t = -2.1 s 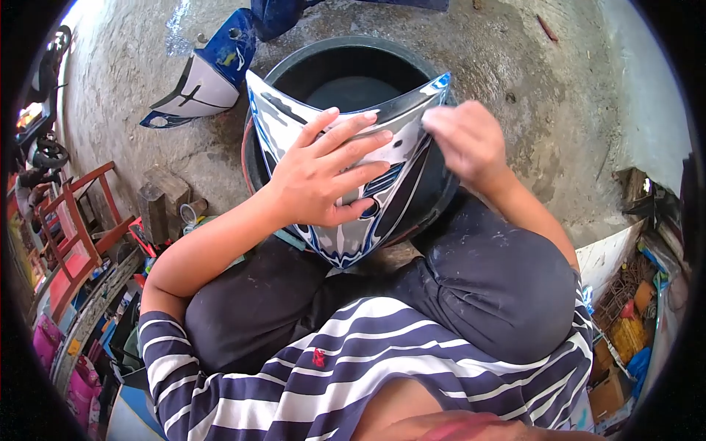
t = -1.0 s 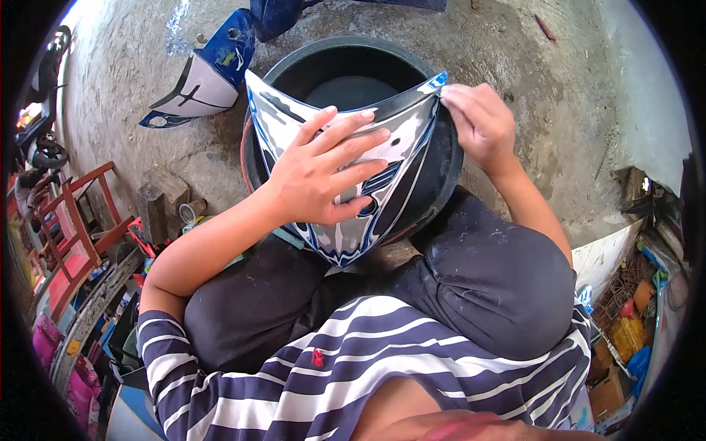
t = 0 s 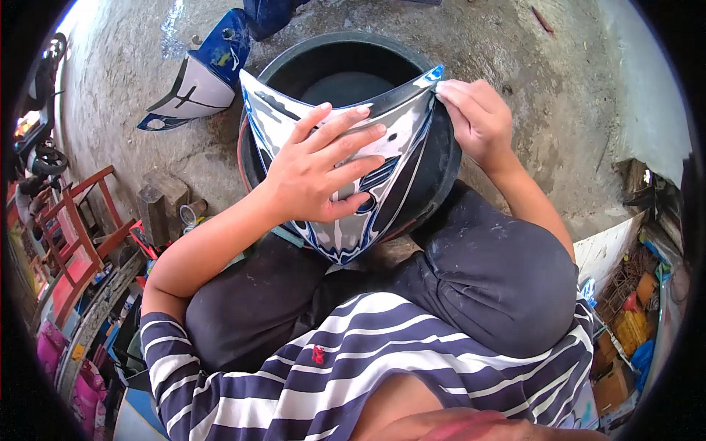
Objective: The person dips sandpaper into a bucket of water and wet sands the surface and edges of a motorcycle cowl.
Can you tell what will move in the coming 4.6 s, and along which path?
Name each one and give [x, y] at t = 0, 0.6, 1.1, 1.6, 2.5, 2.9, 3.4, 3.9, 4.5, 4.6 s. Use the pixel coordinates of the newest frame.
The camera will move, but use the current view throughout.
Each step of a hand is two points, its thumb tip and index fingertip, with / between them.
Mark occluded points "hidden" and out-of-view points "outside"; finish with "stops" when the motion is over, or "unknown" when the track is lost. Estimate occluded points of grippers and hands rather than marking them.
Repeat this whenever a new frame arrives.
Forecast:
small piece of sandpaper: [438, 88] [419, 111] [416, 113] [417, 110] [433, 97] [418, 111] [420, 107] [416, 110] [431, 96] [436, 91]
right hand: [439, 109]/[433, 97] [434, 120]/[425, 106] [435, 120]/[424, 106] [432, 126]/[422, 109] [440, 109]/[433, 97] [428, 121]/[419, 112] [429, 115]/[424, 108] [425, 121]/[419, 113] [436, 100]/[437, 92] [437, 99]/[437, 90]

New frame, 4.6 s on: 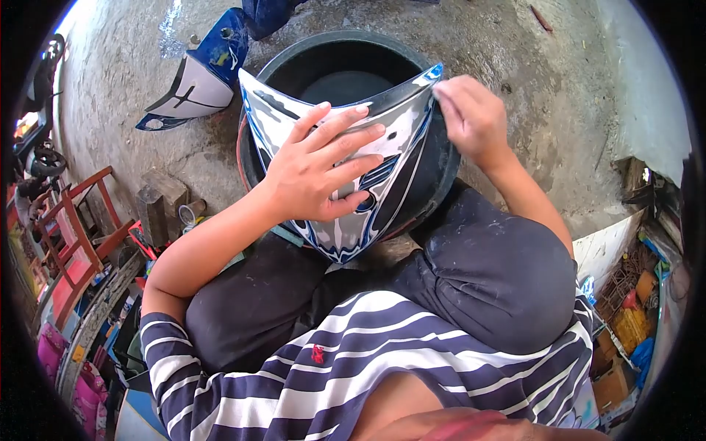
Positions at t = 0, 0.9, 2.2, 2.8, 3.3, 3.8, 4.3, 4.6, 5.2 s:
small piece of sandpaper: [436, 89] [431, 98] [424, 109] [440, 84] [435, 84] [433, 87] [433, 90] [429, 93] [437, 83]

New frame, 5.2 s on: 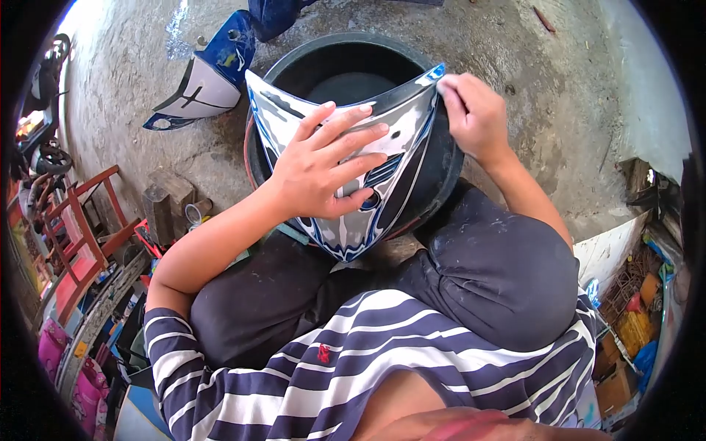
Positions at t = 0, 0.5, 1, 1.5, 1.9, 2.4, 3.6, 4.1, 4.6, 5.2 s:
silver, white and blue motorcycle cowl: [345, 163] [346, 164] [345, 163] [346, 165] [341, 170] [338, 181] stops
small piece of sandpaper: [440, 84] [441, 83] [437, 88] [439, 88] [433, 101] [424, 121] [427, 112] [435, 86] [432, 111] [436, 91]
left hand: [360, 188]/[379, 161] [360, 188]/[379, 161] [359, 187]/[379, 160] [360, 189]/[379, 163] [359, 186]/[378, 162] [361, 197]/[382, 162] [336, 227]/[389, 147] stops
right hand: [441, 90]/[444, 84] [439, 91]/[441, 84] [436, 99]/[437, 92] [441, 96]/[440, 89] [433, 106]/[434, 101] [423, 129]/[425, 121] [428, 114]/[428, 106] [437, 91]/[435, 82] [435, 112]/[434, 104] [437, 92]/[436, 85]

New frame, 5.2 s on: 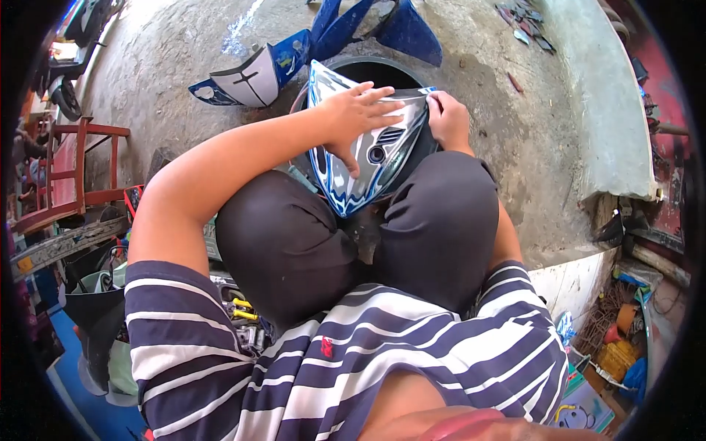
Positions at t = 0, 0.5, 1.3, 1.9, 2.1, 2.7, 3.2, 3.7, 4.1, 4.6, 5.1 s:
small piece of sandpaper: [429, 98] [426, 112] [425, 109] [426, 108] [427, 96] [424, 109] [423, 103] stops
right hand: [430, 98]/[430, 95] [426, 113]/[426, 110] [426, 107]/[426, 103] [426, 110]/[425, 106] [426, 97]/[426, 94] [424, 110]/[424, 108] [424, 105]/[424, 103] [427, 102]/[427, 99] [426, 106]/[425, 103] [422, 110]/[422, 107] [425, 105]/[425, 101]

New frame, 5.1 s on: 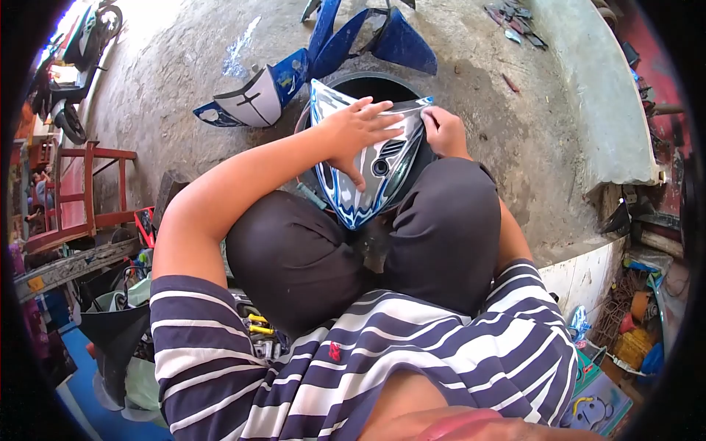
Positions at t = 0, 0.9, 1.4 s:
small piece of sandpaper: [424, 114] [426, 112] [414, 133]
right hand: [423, 115]/[423, 112] [427, 113]/[427, 109] [414, 137]/[414, 132]

